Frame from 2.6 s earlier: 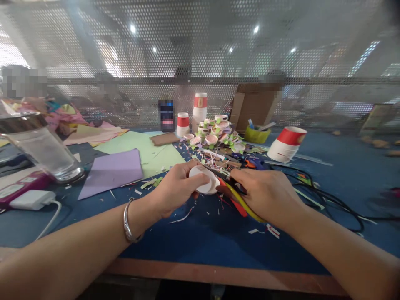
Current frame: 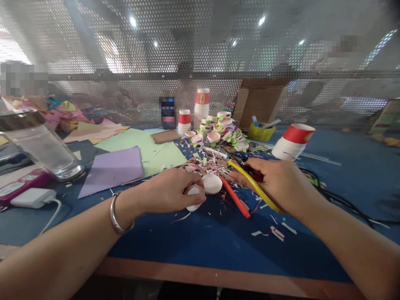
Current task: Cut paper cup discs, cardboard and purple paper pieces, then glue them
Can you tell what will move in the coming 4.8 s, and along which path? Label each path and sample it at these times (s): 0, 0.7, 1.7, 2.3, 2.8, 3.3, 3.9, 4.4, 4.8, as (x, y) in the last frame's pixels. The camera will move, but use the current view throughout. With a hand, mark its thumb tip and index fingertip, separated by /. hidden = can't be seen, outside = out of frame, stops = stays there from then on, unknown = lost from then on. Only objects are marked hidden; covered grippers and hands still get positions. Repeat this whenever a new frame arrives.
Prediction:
yellow and red handled scissors: (249, 176) (248, 184) (243, 192) (248, 180) (250, 167) (263, 158) (243, 173) (246, 172) (234, 176)
white paper cup disc: (194, 197) (184, 198) stops
white paper cup disc: (211, 184) (211, 184) (189, 169) (192, 158) (194, 163) (199, 166) (214, 177) (212, 171) (207, 164)
left hand: (205, 198)/(204, 199) (222, 194)/(209, 178) (193, 179)/(193, 162) (200, 170)/(197, 159) (205, 174)/(203, 156) (204, 174)/(207, 163) (223, 194)/(229, 171) (219, 187)/(217, 167) (213, 180)/(206, 156)
right hand: (230, 173)/(247, 180) (243, 183)/(253, 188) (243, 193)/(253, 193) (248, 184)/(246, 179) (241, 167)/(242, 165) (261, 147)/(241, 150) (219, 183)/(232, 177) (223, 179)/(232, 172) (220, 187)/(224, 173)

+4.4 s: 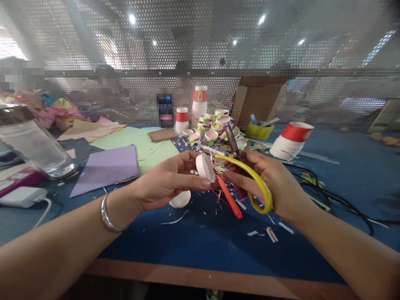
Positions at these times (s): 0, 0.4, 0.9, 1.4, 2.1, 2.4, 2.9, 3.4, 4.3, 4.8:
yellow and red handled scissors: (242, 170) (231, 174) (232, 174) (238, 176) (239, 175) (238, 180) (240, 178) (240, 179) (239, 183) (240, 179)
white paper cup disc: (206, 168) (201, 161) (207, 167) (211, 170) (209, 166) (213, 176) (211, 172) (210, 176) stops
left hand: (213, 185)/(212, 164) (208, 178)/(201, 153) (215, 191)/(203, 158) (215, 195)/(205, 163) (214, 183)/(205, 159) (216, 196)/(205, 167) (212, 189)/(206, 166) (204, 191)/(208, 171) (195, 191)/(209, 170) (200, 190)/(213, 173)
right hand: (218, 176)/(228, 169) (216, 185)/(220, 171) (223, 179)/(222, 165) (227, 177)/(239, 184) (226, 178)/(235, 180) (226, 181)/(232, 181) (228, 178)/(242, 186) (232, 179)/(245, 189) (231, 182)/(240, 187) (232, 179)/(241, 186)

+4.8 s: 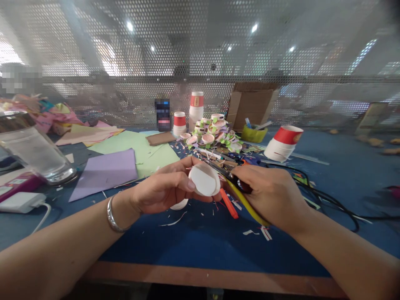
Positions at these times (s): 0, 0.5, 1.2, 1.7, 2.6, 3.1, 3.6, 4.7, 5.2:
white paper cup disc: (204, 179) (200, 168) (207, 182) (207, 181) (207, 187) (206, 181) (205, 177) (191, 166) (201, 170)
left hand: (197, 192)/(208, 175) (195, 177)/(204, 166) (203, 190)/(209, 173) (199, 186)/(212, 176) (195, 189)/(220, 183) (194, 181)/(210, 175) (194, 172)/(212, 174) (189, 152)/(206, 165) (195, 156)/(211, 163)
right hand: (228, 180)/(236, 188) (218, 186)/(224, 181) (220, 189)/(222, 182) (227, 182)/(236, 190) (227, 186)/(233, 190) (233, 182)/(240, 193) (230, 180)/(242, 193) (222, 177)/(230, 179) (218, 179)/(228, 182)

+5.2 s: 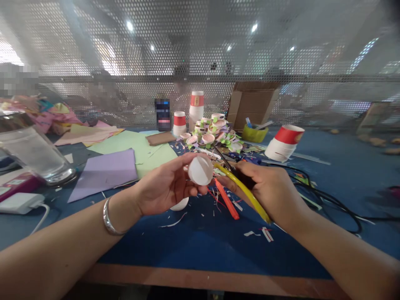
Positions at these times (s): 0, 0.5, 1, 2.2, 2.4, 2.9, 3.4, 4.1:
yellow and red handled scissors: (239, 177) (243, 171) (242, 178) (234, 181) stops
white paper cup disc: (201, 170) (198, 162) (199, 161) (206, 173) (206, 172) (208, 178) stops
left hand: (195, 156)/(211, 163) (198, 162)/(203, 146) (205, 164)/(206, 155) (217, 183)/(208, 167) (215, 178)/(206, 163) (214, 183)/(206, 169) (209, 177)/(211, 172) (210, 173)/(208, 173)
right hand: (218, 180)/(228, 183) (221, 177)/(240, 185) (219, 193)/(220, 176) (224, 182)/(230, 183) (224, 181)/(237, 189) (220, 186)/(224, 178) (226, 181)/(243, 194) (222, 184)/(238, 191)

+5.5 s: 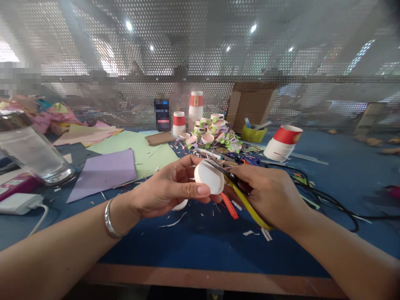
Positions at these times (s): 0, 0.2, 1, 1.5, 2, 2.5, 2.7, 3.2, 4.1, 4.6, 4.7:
white paper cup disc: (209, 178) (209, 178) (208, 174) (209, 175) (208, 174) (209, 173) (207, 169) (210, 175) (207, 169) stops
left hand: (213, 191)/(210, 173) (212, 191)/(212, 172) (207, 177)/(214, 169) (208, 175)/(217, 172) (205, 171)/(209, 169) (203, 165)/(214, 170) (200, 165)/(212, 163) (212, 185)/(209, 172) (204, 171)/(209, 162) (208, 174)/(212, 168) (206, 170)/(212, 166)
right hand: (221, 183)/(229, 183) (223, 180)/(238, 190) (223, 181)/(239, 189) (225, 179)/(241, 190) (221, 181)/(235, 185) (225, 179)/(240, 189) (224, 178)/(240, 188) (224, 180)/(226, 178) (223, 179)/(239, 188) stops

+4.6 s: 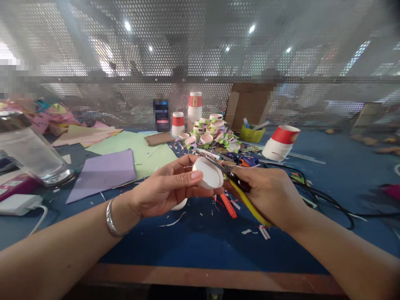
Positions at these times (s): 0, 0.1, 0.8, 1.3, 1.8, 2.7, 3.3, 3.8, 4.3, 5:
yellow and red handled scissors: (233, 179) (233, 178) (233, 180) (234, 178) (234, 179) (234, 182) (231, 184) (233, 179) (244, 187) (244, 190)
white paper cup disc: (208, 172) (208, 171) (208, 173) (208, 170) (208, 174) (208, 177) (208, 180) (209, 177) (200, 194) (200, 194)
left hand: (206, 174)/(211, 168) (204, 170)/(210, 166) (203, 169)/(208, 167) (201, 166)/(206, 165) (202, 168)/(207, 169) (201, 167)/(210, 171) (200, 168)/(208, 174) (202, 166)/(210, 168) (189, 171)/(196, 168) (190, 184)/(191, 184)
right hand: (223, 179)/(239, 190) (223, 178)/(238, 188) (223, 178)/(237, 188) (221, 178)/(230, 180) (224, 179)/(238, 187) (226, 178)/(238, 190) (225, 180)/(233, 191) (224, 177)/(236, 188) (237, 187)/(246, 191) (243, 191)/(242, 190)

